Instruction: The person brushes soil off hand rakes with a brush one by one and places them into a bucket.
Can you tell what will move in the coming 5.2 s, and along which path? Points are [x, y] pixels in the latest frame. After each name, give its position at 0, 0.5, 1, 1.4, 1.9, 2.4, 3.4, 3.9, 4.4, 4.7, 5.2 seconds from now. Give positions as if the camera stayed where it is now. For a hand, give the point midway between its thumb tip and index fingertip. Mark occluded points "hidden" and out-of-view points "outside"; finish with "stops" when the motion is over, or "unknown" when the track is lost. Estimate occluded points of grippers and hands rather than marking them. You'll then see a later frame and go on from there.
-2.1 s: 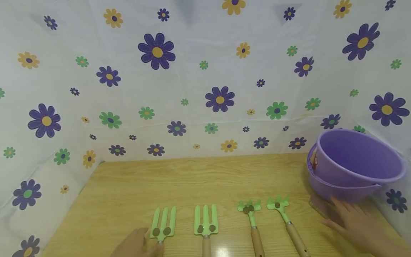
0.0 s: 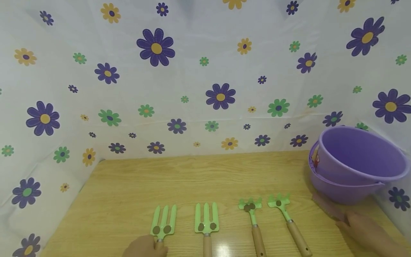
green hand fork with wooden handle: [161, 236] [159, 233] [158, 226] [160, 220] [161, 211] [167, 205] [182, 194] [199, 189] [212, 185] [216, 184] [217, 180]
mauve cleaning brush: [338, 215] [337, 213] [333, 209] [328, 203] [319, 198] [309, 192] [287, 173] [272, 170] [255, 173] [242, 175] [232, 179]
left hand: [157, 248] [156, 242] [153, 239] [153, 226] [153, 218] [155, 212] [174, 200] [188, 195] [200, 190] [204, 190] [205, 186]
right hand: [325, 216] [322, 212] [323, 208] [318, 205] [309, 201] [303, 197] [281, 179] [267, 177] [251, 178] [240, 180] [230, 183]

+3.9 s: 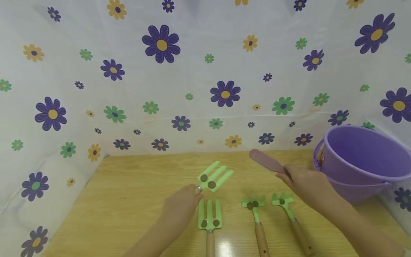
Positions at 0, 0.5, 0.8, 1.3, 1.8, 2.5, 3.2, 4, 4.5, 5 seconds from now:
green hand fork with wooden handle: [203, 186] [216, 182] [220, 181] [221, 177] stops
mauve cleaning brush: [277, 168] [260, 171] [247, 173] [237, 177] [241, 175] [244, 173] [251, 168] [247, 171] [240, 179] [240, 181]
left hand: [192, 192] [204, 187] [207, 187] stops
right hand: [272, 175] [256, 176] [245, 178] [234, 181] [237, 180] [238, 177] [244, 171] [242, 177] [235, 184] [234, 186]

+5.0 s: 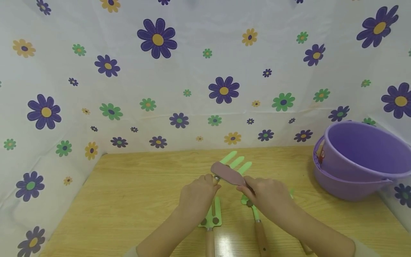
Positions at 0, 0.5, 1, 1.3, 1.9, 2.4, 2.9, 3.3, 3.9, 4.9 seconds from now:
green hand fork with wooden handle: [220, 176] [219, 178] [218, 179] [218, 179] [217, 181] [216, 181] [216, 181] [219, 180] [223, 179] [224, 187]
mauve cleaning brush: [239, 180] [243, 179] [245, 175] [246, 174] [255, 168] [260, 163] [253, 166] [244, 173] [239, 182] [251, 182]
left hand: [206, 183] [206, 184] [206, 186] [206, 186] [204, 188] [203, 188] [203, 188] [206, 187] [211, 184] [211, 191]
right hand: [233, 184] [237, 180] [239, 178] [239, 175] [249, 170] [253, 170] [248, 173] [240, 179] [233, 186] [244, 185]

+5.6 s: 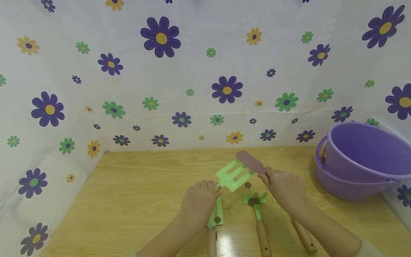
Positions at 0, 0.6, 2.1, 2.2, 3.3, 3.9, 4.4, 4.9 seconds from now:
green hand fork with wooden handle: [222, 183] [221, 187] [226, 186] [226, 186] [224, 190] [223, 195] [219, 198] [222, 213]
mauve cleaning brush: [260, 168] [269, 163] [244, 188] [246, 188] [254, 183] [262, 183] [267, 180] [270, 173]
left hand: [209, 188] [208, 190] [213, 190] [213, 190] [210, 194] [209, 198] [209, 205] [217, 217]
right hand: [253, 174] [261, 167] [240, 190] [241, 191] [248, 186] [253, 184] [258, 184] [261, 179]

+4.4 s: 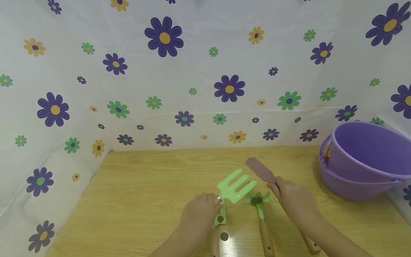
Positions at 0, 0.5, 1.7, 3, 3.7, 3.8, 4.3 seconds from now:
green hand fork with wooden handle: [222, 196] [225, 211] [226, 198] [226, 201] stops
mauve cleaning brush: [270, 178] [273, 171] [245, 197] [255, 185] [260, 178] [261, 177] [263, 172]
left hand: [212, 203] [220, 215] [217, 199] [216, 201] stops
right hand: [261, 182] [264, 177] [240, 199] [249, 189] [252, 182] [252, 181] [256, 179]

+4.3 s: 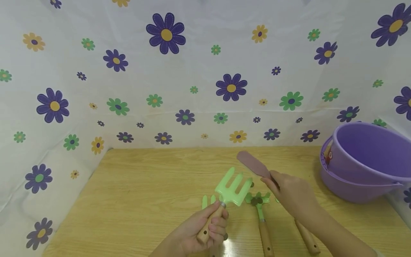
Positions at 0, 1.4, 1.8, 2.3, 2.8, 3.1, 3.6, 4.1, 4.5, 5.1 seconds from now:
mauve cleaning brush: [264, 172] [248, 194] [252, 189] [255, 184] [259, 177] [261, 176] [265, 167] [260, 174] [252, 187] [246, 195]
right hand: [257, 180] [242, 196] [245, 190] [248, 186] [252, 182] [253, 181] [259, 175] [254, 181] [246, 190] [242, 197]

